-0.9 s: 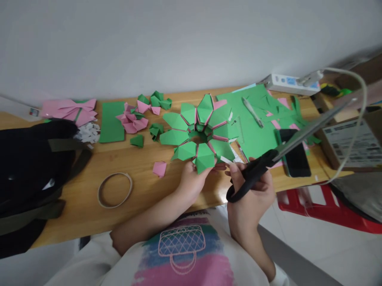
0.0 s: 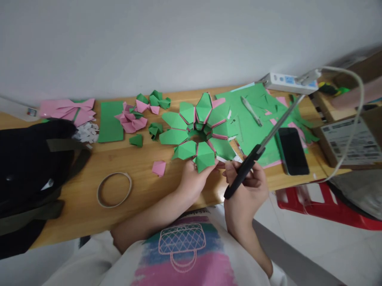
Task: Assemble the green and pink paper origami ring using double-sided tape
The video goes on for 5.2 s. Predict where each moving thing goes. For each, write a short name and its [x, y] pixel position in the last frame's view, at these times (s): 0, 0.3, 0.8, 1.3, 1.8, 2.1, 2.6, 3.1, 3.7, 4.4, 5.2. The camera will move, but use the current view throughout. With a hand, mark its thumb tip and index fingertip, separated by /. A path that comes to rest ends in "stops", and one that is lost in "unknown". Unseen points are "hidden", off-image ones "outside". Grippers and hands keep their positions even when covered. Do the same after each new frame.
black-handled scissors: [257, 153] [252, 149] [247, 149] [261, 155] [248, 149] [252, 150] [254, 149] [253, 153] [286, 207] [291, 212] [315, 224]
roll of double-sided tape: [114, 190] [114, 190] [114, 190] [114, 190] [114, 190] [114, 190] [114, 190] [114, 190] [167, 222] [197, 236] [175, 260]
left hand: [220, 159]/[216, 155] [220, 159]/[216, 155] [221, 160]/[214, 156] [223, 157]/[218, 157] [229, 161]/[219, 158] [229, 161]/[220, 159] [224, 157]/[218, 155] [183, 190]/[184, 189] [154, 247]/[152, 247] [185, 248]/[208, 227] [171, 273]/[177, 240]
right hand: [229, 162]/[244, 159] [226, 162]/[244, 158] [224, 161]/[244, 158] [234, 165]/[252, 162] [225, 162]/[241, 157] [226, 164]/[243, 158] [230, 161]/[245, 158] [232, 165]/[245, 162] [257, 250]/[227, 194] [244, 220]/[227, 200] outside/[250, 202]

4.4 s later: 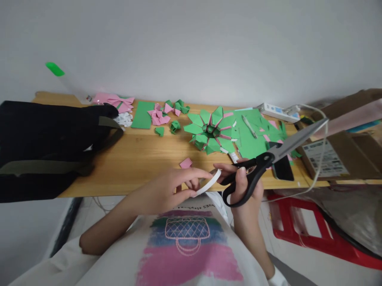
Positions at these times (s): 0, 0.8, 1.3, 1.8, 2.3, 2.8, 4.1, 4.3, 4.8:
black-handled scissors: [266, 160] [278, 164] [280, 176] [248, 183] [259, 176] [271, 159] [245, 188] [244, 188] [275, 155]
roll of double-sided tape: [207, 184] [196, 181] [194, 178] [194, 180] [194, 180] [195, 181] [196, 179] [196, 181] [151, 160]
small white tape strip: hidden hidden hidden hidden hidden hidden [208, 163] [208, 165] [199, 160]
left hand: [196, 192]/[215, 177] [194, 184]/[199, 169] [196, 183]/[205, 159] [198, 176]/[199, 166] [197, 175]/[200, 165] [199, 176]/[201, 166] [201, 180]/[212, 163] [200, 179]/[212, 164] unknown
right hand: [240, 165]/[229, 165] [275, 195]/[244, 167] [238, 186]/[244, 170] [262, 210]/[218, 185] [242, 189]/[236, 189] [271, 172]/[246, 164] [242, 204]/[237, 192] [242, 202]/[238, 193] [253, 163]/[257, 162]

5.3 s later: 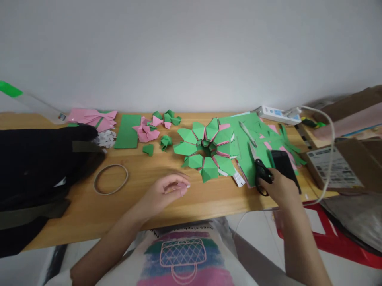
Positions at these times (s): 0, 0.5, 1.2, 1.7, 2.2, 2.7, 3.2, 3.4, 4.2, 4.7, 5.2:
small white tape strip: [188, 186] [194, 178] hidden hidden hidden hidden hidden hidden hidden hidden hidden
left hand: [188, 188]/[188, 187] [193, 181]/[190, 177] [213, 172]/[205, 172] [216, 175]/[206, 172] [218, 176]/[209, 171] [219, 177]/[210, 171] [218, 175]/[207, 170] [218, 174]/[207, 169] [219, 172]/[208, 167] stops
right hand: [261, 177]/[267, 172] [221, 187]/[219, 182] [222, 185]/[219, 179] [219, 185]/[218, 184] [218, 179]/[230, 178] [220, 179]/[231, 181] [226, 184]/[220, 172] [223, 185]/[219, 173] [225, 183]/[222, 179] [225, 180]/[222, 178] [225, 178]/[223, 176]

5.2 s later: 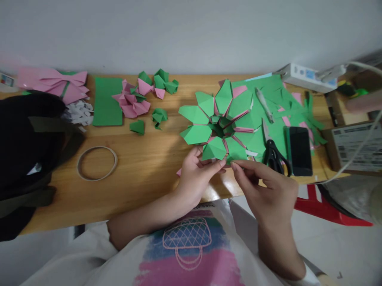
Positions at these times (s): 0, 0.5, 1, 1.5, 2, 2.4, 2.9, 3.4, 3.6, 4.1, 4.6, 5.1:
small white tape strip: hidden hidden [215, 159] [214, 157] [213, 157] [213, 157] [214, 159] [214, 159] [213, 159] [212, 165] [211, 172] [215, 174]
left hand: [231, 160]/[217, 149] [231, 159]/[217, 148] [233, 161]/[218, 148] [231, 158]/[215, 148] [231, 160]/[214, 149] [231, 161]/[215, 148] [231, 160]/[217, 146] [233, 162]/[218, 148] [233, 162]/[217, 148] [221, 167]/[213, 156] [206, 191]/[204, 169] [208, 197]/[211, 174]
right hand: [234, 165]/[232, 163] [234, 163]/[232, 164] [233, 163]/[233, 165] [232, 168]/[236, 171] [234, 164]/[236, 171] [235, 165]/[237, 172] [235, 163]/[236, 176] [233, 163]/[235, 176] [232, 163]/[235, 178] [235, 172]/[230, 177] [215, 178]/[215, 174] [219, 179]/[217, 177]

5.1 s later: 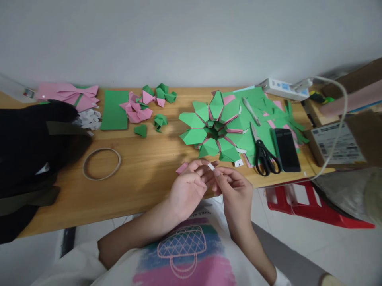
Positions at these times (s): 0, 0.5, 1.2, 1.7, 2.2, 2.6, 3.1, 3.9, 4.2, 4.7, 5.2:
small white tape strip: [211, 167] [220, 180] hidden hidden hidden [232, 159] [222, 157] stops
left hand: [205, 186]/[207, 166] [213, 168]/[216, 166] [223, 154]/[219, 154] [224, 154]/[219, 153] [226, 155]/[220, 155] [223, 155]/[220, 156] [225, 154]/[221, 157] [223, 156]/[220, 158] [223, 157]/[219, 159] [224, 157]/[221, 160] [223, 159]/[220, 160]
right hand: [214, 170]/[213, 171] [223, 183]/[224, 188] [228, 168]/[245, 138] [228, 165]/[248, 136] [226, 164]/[251, 135] [233, 162]/[236, 161] [223, 160]/[227, 165] [223, 158]/[227, 165] [223, 159]/[227, 164] [225, 160]/[228, 164] [222, 158]/[228, 165]

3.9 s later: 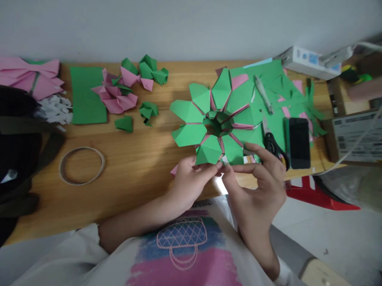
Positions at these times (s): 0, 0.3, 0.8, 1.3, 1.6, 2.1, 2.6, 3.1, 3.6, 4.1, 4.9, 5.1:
green and pink origami ring: [217, 122] [217, 121] [217, 124] [217, 123] [218, 123] [223, 124] [231, 127] [231, 112] [214, 157] stops
roll of double-sided tape: [82, 165] [82, 165] [82, 165] [82, 165] [82, 165] [82, 165] [82, 165] [82, 165] [115, 179] [180, 227] [173, 200] [175, 201]
left hand: [226, 162]/[222, 163] [226, 163]/[221, 164] [228, 163]/[223, 165] [225, 165]/[222, 165] [226, 163]/[221, 162] [228, 159]/[218, 157] [231, 160]/[222, 158] [164, 182]/[167, 177] [109, 204]/[115, 201] outside outside/[163, 211] [164, 260]/[165, 189]
right hand: [225, 163]/[231, 173] [226, 165]/[231, 172] [228, 167]/[232, 172] [225, 163]/[232, 171] [227, 161]/[246, 169] [224, 173]/[222, 178] [226, 166]/[226, 184] [259, 143]/[245, 155] [182, 193]/[180, 181] [192, 204]/[168, 194] [156, 223]/[160, 192] [168, 210]/[174, 200]

